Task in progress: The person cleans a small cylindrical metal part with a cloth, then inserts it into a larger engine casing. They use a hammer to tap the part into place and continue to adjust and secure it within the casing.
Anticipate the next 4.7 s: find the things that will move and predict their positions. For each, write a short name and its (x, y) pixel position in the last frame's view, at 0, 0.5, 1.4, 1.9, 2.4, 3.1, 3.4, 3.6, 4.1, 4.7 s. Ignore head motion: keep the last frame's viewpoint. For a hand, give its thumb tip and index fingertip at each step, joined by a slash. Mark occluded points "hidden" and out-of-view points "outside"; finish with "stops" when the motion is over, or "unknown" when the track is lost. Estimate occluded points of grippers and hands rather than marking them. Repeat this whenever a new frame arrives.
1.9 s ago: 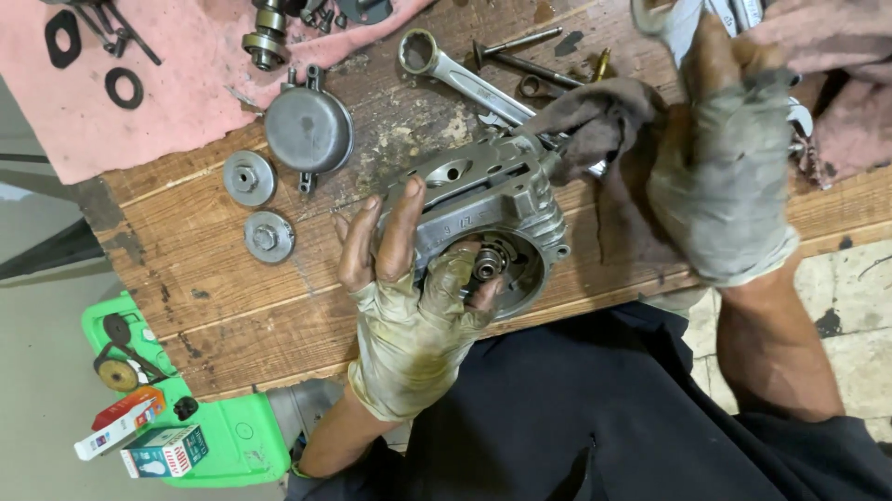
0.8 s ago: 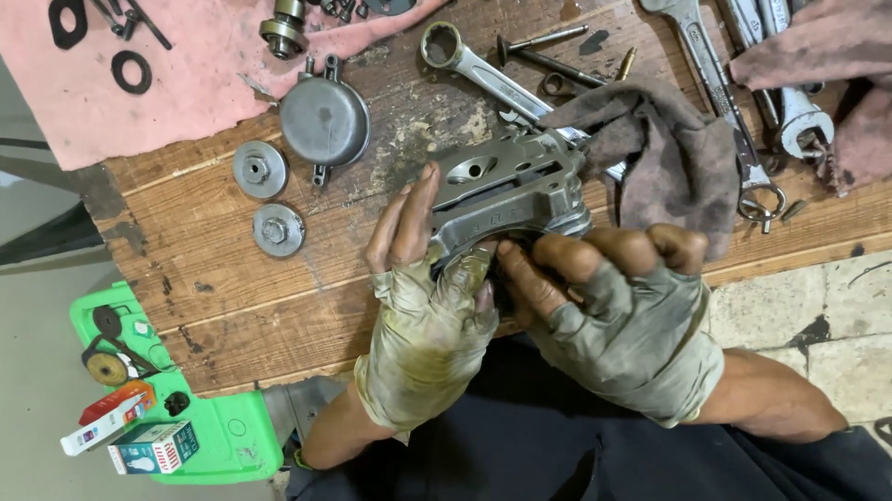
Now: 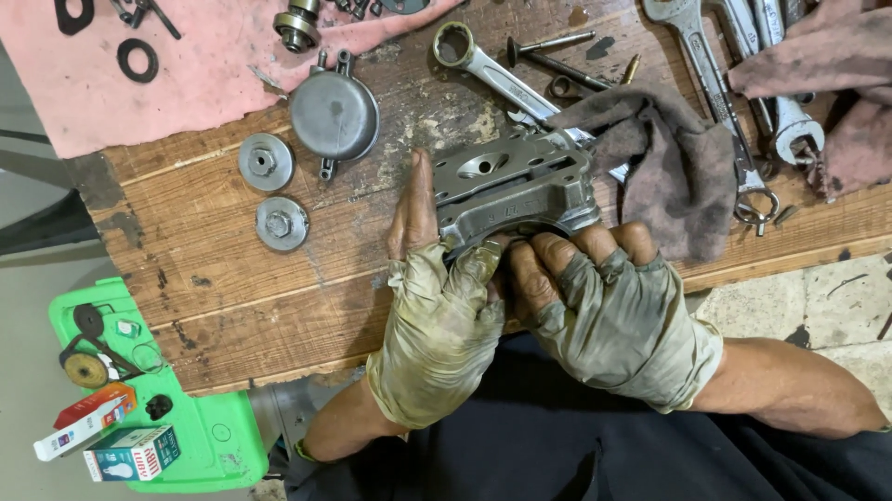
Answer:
grey metal cylinder head casing: (510, 202) (512, 201) (521, 223) (521, 220) (515, 223) stops
long steel combination wrench: (718, 100) (718, 100) (718, 100) (718, 100) (701, 78) (787, 371) (754, 397) (733, 402) (737, 416) (736, 410)
left hand: (481, 241)/(420, 164) (488, 241)/(424, 163) (487, 248)/(427, 165) (502, 266)/(491, 253) (493, 263)/(494, 248) (487, 265)/(491, 256) (485, 262)/(487, 257) (493, 273)/(494, 259) stops
right hand: (506, 284)/(517, 239) (512, 277)/(519, 241) (639, 222)/(663, 212) (783, 100)/(762, 107) (702, 77)/(711, 94) (882, 224)/(784, 109) (800, 377)/(712, 379) (740, 368)/(656, 339) (698, 388)/(684, 355) (686, 397)/(682, 351)

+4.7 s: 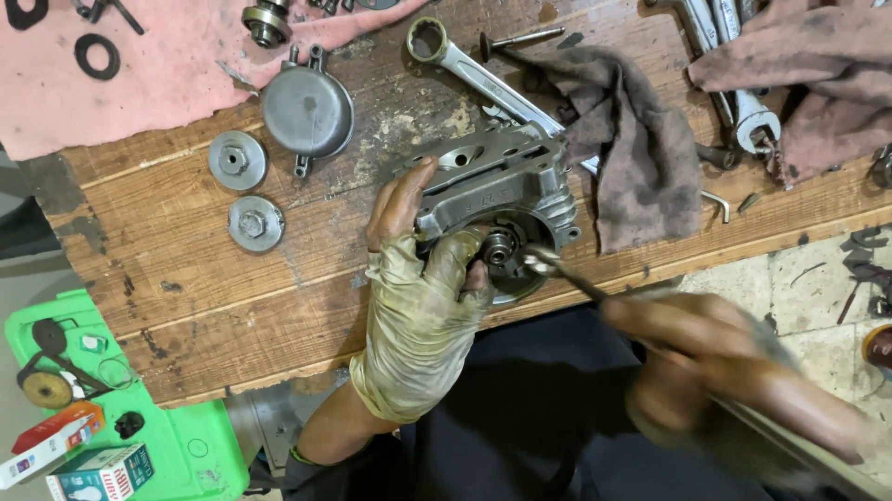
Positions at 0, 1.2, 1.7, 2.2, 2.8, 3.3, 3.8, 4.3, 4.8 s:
grey metal cylinder head casing: (496, 213) (493, 208) (489, 210) (487, 215) (488, 236) (501, 220) (475, 230) (480, 230) (466, 235)
long steel combination wrench: (711, 379) (696, 372) (695, 367) (745, 291) (674, 188) (672, 190) (872, 254) (685, 391) (762, 359)
steel camshaft with bearing: (496, 250) (496, 250) (495, 253) (490, 249) (463, 267) (482, 255) (465, 264) (471, 266) (461, 267)
left hand: (473, 251)/(469, 246) (500, 259)/(410, 177) (499, 263)/(403, 175) (457, 230)/(397, 184) (469, 244)/(458, 165) (502, 243)/(409, 153) (464, 231)/(368, 187) (465, 240)/(378, 190) (452, 248)/(374, 189)
right hand: (664, 371)/(659, 328) (647, 340)/(606, 289) (645, 333)/(670, 345) (839, 324)/(751, 286) (657, 177)/(660, 180) (649, 181)/(654, 185) outside (703, 400)/(637, 333) (765, 383)/(758, 333)

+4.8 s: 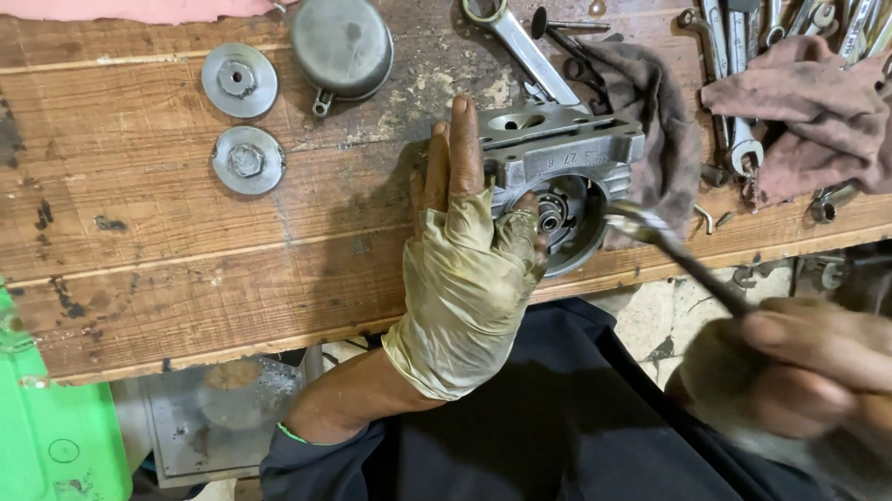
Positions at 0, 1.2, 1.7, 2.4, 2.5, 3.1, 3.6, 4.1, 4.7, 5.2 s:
grey metal cylinder head casing: (557, 181) (556, 178) (541, 155) (593, 126) (601, 116) (612, 114) (601, 119) (586, 118) (558, 125) (571, 119)
long steel combination wrench: (780, 341) (745, 91) stops
steel camshaft with bearing: (549, 214) (551, 214) (540, 165) hidden hidden hidden hidden hidden (562, 71) (579, 70)
left hand: (530, 198)/(464, 114) (545, 220)/(548, 177) (523, 257)/(454, 60) (635, 76)/(623, 18) (612, 60)/(570, 82) (650, 164)/outside (624, 149)/outside (592, 155)/outside (546, 149)/outside (553, 147)/outside
right hand: (782, 362)/(778, 317) (566, 285)/(584, 184) (560, 240)/(557, 106) (611, 161)/(601, 67) (609, 153)/(600, 60) (576, 74)/(633, 132) (601, 93)/(598, 120) (620, 76)/(591, 68) (573, 81)/(542, 53) (601, 83)/(544, 64)

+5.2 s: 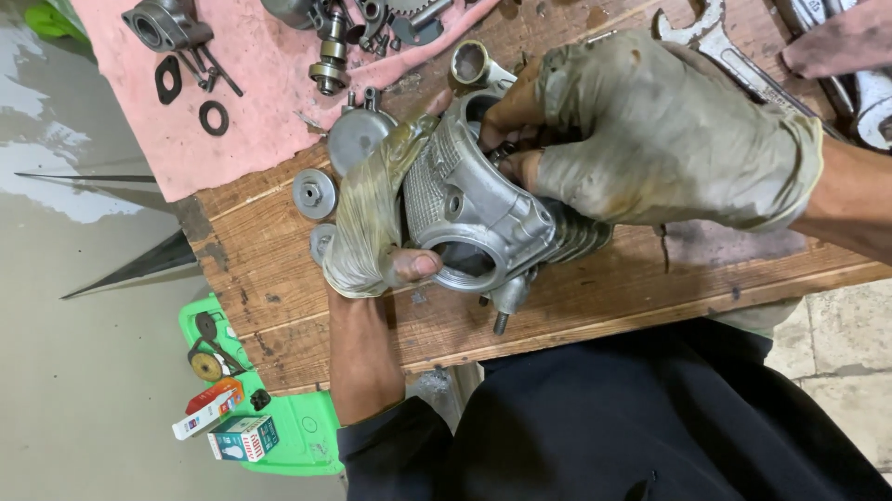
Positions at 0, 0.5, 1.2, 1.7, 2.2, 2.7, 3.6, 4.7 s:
grey metal cylinder head casing: (491, 206) (490, 209) (497, 217) (507, 212) (496, 225) (487, 220) (484, 221) (483, 231)
steel camshaft with bearing: (502, 152) (505, 160) (523, 176) (550, 168) (526, 183) (510, 167) (513, 171) (507, 186)
left hand: (440, 259)/(438, 94) (435, 261)/(438, 94) (444, 271)/(449, 102) (451, 251)/(450, 94) (438, 271)/(484, 105) (405, 270)/(460, 96) (413, 259)/(460, 97) (411, 273)/(457, 109)
right hand: (519, 162)/(467, 157) (512, 166)/(487, 156) (521, 174)/(510, 169) (546, 169)/(531, 158) (535, 181)/(511, 181) (534, 177)/(497, 163) (523, 180)/(495, 166) (515, 186)/(497, 191)

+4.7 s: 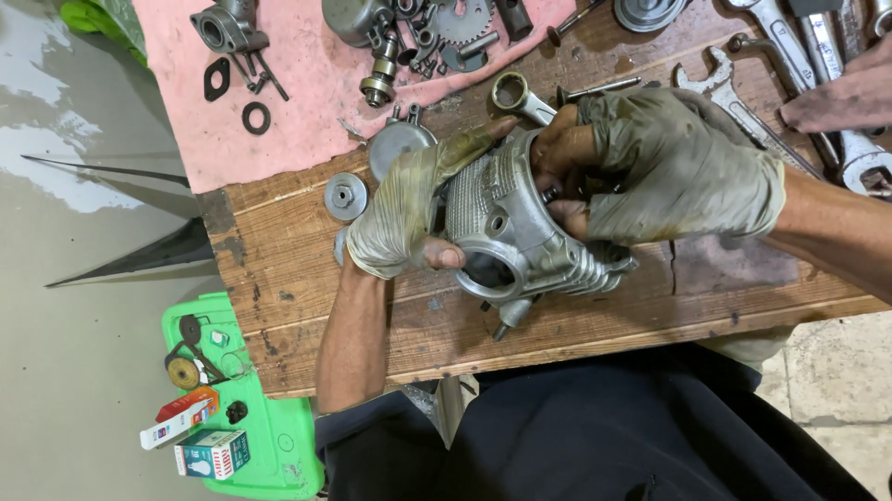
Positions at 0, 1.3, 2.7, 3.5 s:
grey metal cylinder head casing: (527, 230) (531, 229) (531, 224) (544, 222)
steel camshaft with bearing: (551, 192) (554, 189) (550, 192) (574, 182)
right hand: (558, 192)/(543, 195) (561, 195)/(548, 185) (549, 206)/(544, 186) (581, 198)/(566, 172)

